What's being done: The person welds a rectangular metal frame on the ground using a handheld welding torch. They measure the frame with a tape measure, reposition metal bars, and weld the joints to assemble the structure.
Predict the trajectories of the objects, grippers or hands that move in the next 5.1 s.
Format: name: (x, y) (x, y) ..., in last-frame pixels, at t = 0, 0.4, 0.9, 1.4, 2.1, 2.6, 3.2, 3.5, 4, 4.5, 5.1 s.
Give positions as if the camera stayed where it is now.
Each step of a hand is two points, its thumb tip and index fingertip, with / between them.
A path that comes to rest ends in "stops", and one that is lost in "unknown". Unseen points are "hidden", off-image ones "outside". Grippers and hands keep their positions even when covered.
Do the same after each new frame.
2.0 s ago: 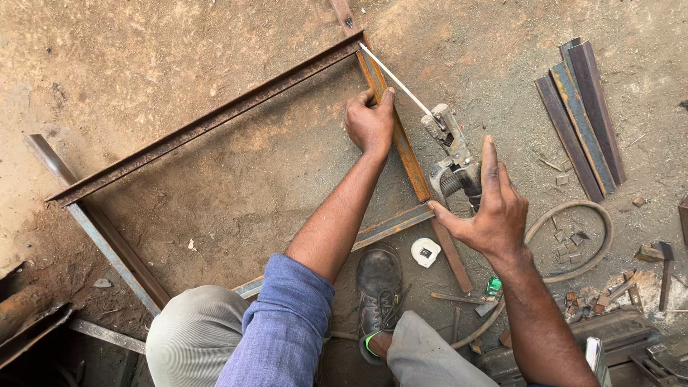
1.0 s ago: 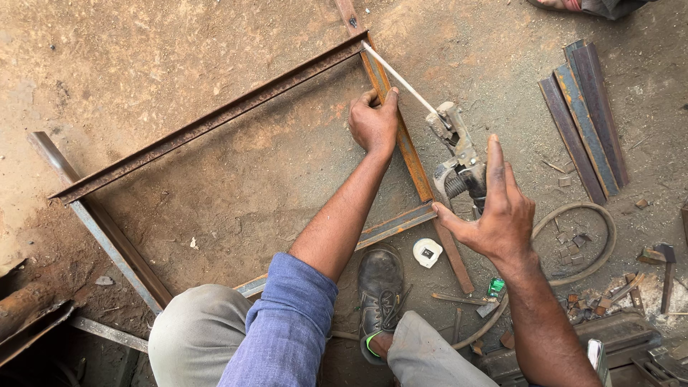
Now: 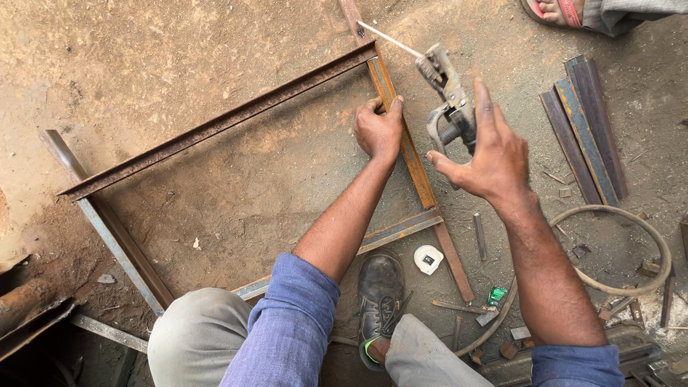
welding electrode holder with rod: (453, 104) (457, 102) (450, 110) (445, 115) (461, 117) (469, 110) (475, 125) (476, 126) (487, 153) (471, 163) (467, 162)
right hand: (434, 156)/(486, 80) (436, 157)/(491, 78) (433, 162)/(481, 84) (432, 164)/(478, 92) (435, 160)/(488, 92) (440, 145)/(488, 78) (461, 138)/(467, 109) (450, 150)/(480, 96) (454, 191)/(521, 133) (441, 204)/(501, 141) (438, 203)/(497, 139)

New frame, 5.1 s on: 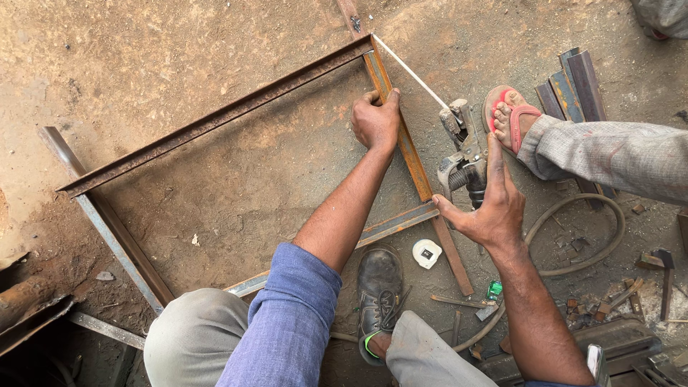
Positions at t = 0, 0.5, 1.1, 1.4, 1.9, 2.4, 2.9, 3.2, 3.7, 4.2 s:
welding electrode holder with rod: (466, 158) (464, 157) (466, 156) (467, 127) (463, 111) (467, 104) (472, 121) (475, 126) (470, 157) (468, 155)
right hand: (436, 199)/(495, 134) (435, 199)/(493, 133) (437, 198)/(494, 131) (440, 177)/(499, 104) (435, 153)/(485, 84) (439, 149)/(490, 77) (451, 140)/(465, 98) (449, 160)/(501, 100) (439, 198)/(499, 132) (438, 197)/(497, 130)

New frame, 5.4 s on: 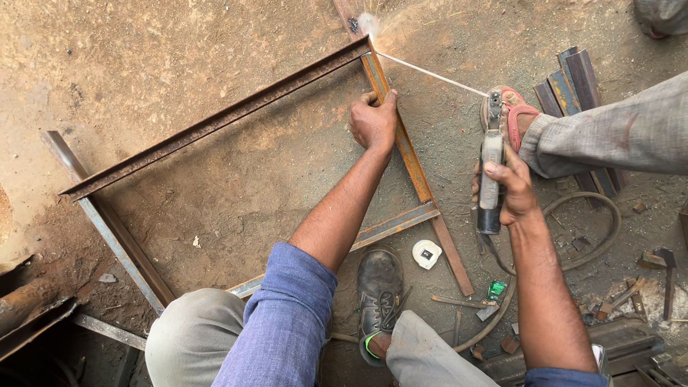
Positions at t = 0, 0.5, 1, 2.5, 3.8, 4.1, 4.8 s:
welding electrode holder with rod: (491, 161) (471, 159) (468, 157) (468, 155) (477, 183) stops
left hand: (393, 96)/(379, 99) (394, 96)/(378, 98) (394, 97)/(380, 101) (395, 96)/(378, 99) (300, 84)/(285, 74) (299, 79)/(281, 76) (274, 97)/(265, 83)
right hand: (489, 168)/(485, 154) (442, 197)/(503, 136) (438, 198)/(496, 137) (438, 194)/(493, 133) (396, 168)/(426, 140) (400, 152)/(419, 146) (402, 163)/(423, 145)

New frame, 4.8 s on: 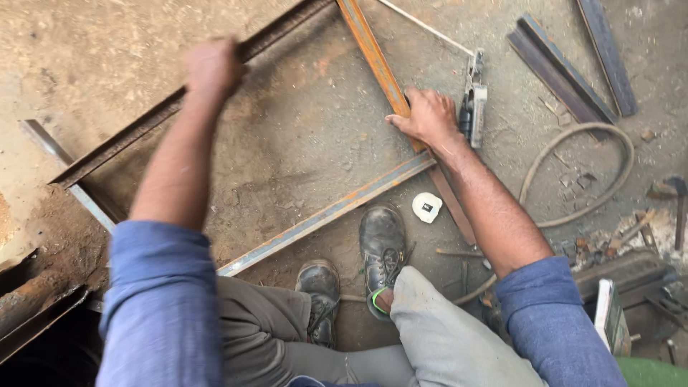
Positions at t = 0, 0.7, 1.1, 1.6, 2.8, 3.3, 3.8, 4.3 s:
rectangular angle-iron frame: (249, 145) (255, 138) (228, 148) (254, 143) stops
white tape measure: (427, 207) (427, 207) (427, 207) (411, 216) (416, 214) (424, 223) (429, 218) (429, 213)
left hand: (246, 71)/(234, 57) (127, 146)/(112, 143) (262, 166)/(241, 131) (356, 192)/(348, 185) (388, 206)/(399, 194) (185, 60)/(181, 73) (373, 187)/(359, 167) (358, 187)/(353, 171)
right hand: (389, 120)/(410, 97) (398, 122)/(419, 104) (425, 179)/(426, 179) (391, 211)/(400, 198) (403, 200)/(404, 192) (416, 227)/(419, 204) (421, 222)/(426, 204) (423, 220)/(428, 202)

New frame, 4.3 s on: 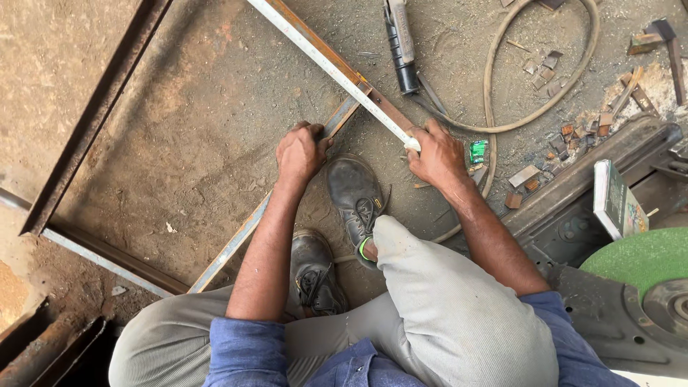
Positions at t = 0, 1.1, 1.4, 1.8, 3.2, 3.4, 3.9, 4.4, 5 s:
welding electrode holder with rod: (400, 37) (400, 37) (400, 37) (429, 36) (484, 218) (482, 216) (480, 211) (474, 204) (470, 200)
rectangular angle-iron frame: (199, 134) (201, 124) (216, 126) (221, 120) (226, 119) stops
white tape measure: (414, 145) (396, 157) (399, 139) stops
left hand: (330, 143)/(321, 128) (344, 108)/(320, 76) (342, 100)/(352, 43) (353, 106)/(341, 56) (350, 113)/(338, 38) (349, 113)/(338, 40) stops
right hand: (411, 155)/(411, 134) (398, 162)/(385, 141) (428, 48)/(442, 27) (412, 30)/(412, 27) (456, 256)/(495, 213) (452, 252)/(492, 210) (452, 251)/(490, 207) (449, 247)/(485, 200) (445, 245)/(483, 197)

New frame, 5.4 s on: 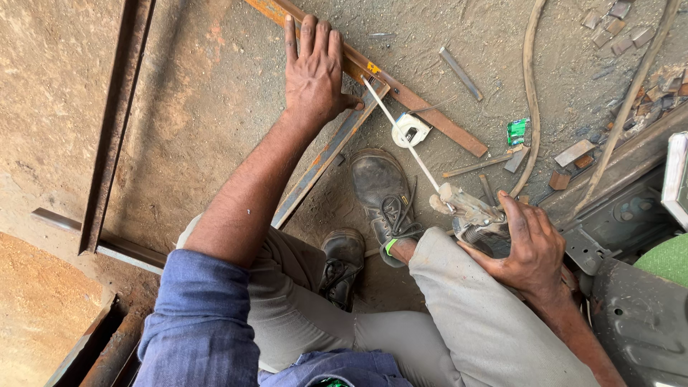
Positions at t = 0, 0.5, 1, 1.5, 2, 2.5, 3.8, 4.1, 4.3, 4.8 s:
welding electrode holder with rod: (476, 217) (482, 220) (486, 223) (486, 225) (485, 223) (483, 221) (495, 218) (534, 226) (555, 245) (545, 212)
rectangular angle-iron frame: (225, 133) (224, 133) (224, 133) (225, 133) (226, 134) (226, 136) (230, 135) (227, 148) (227, 148) (249, 167)
left hand: (356, 111)/(329, 31) (351, 106)/(329, 29) (351, 106)/(328, 30) (353, 107)/(328, 29) (354, 109)/(329, 29) (351, 109)/(329, 33) (356, 109)/(332, 33) (366, 106)/(347, 25) (318, 127)/(299, 97) (291, 270)/(280, 254)
right hand: (463, 248)/(502, 196) (468, 251)/(510, 198) (471, 252)/(512, 201) (472, 255)/(513, 201) (472, 254)/(513, 201) (472, 253)/(515, 199) (479, 254)/(525, 194) (492, 253)/(553, 199) (518, 261)/(574, 219) (523, 237)/(564, 180)

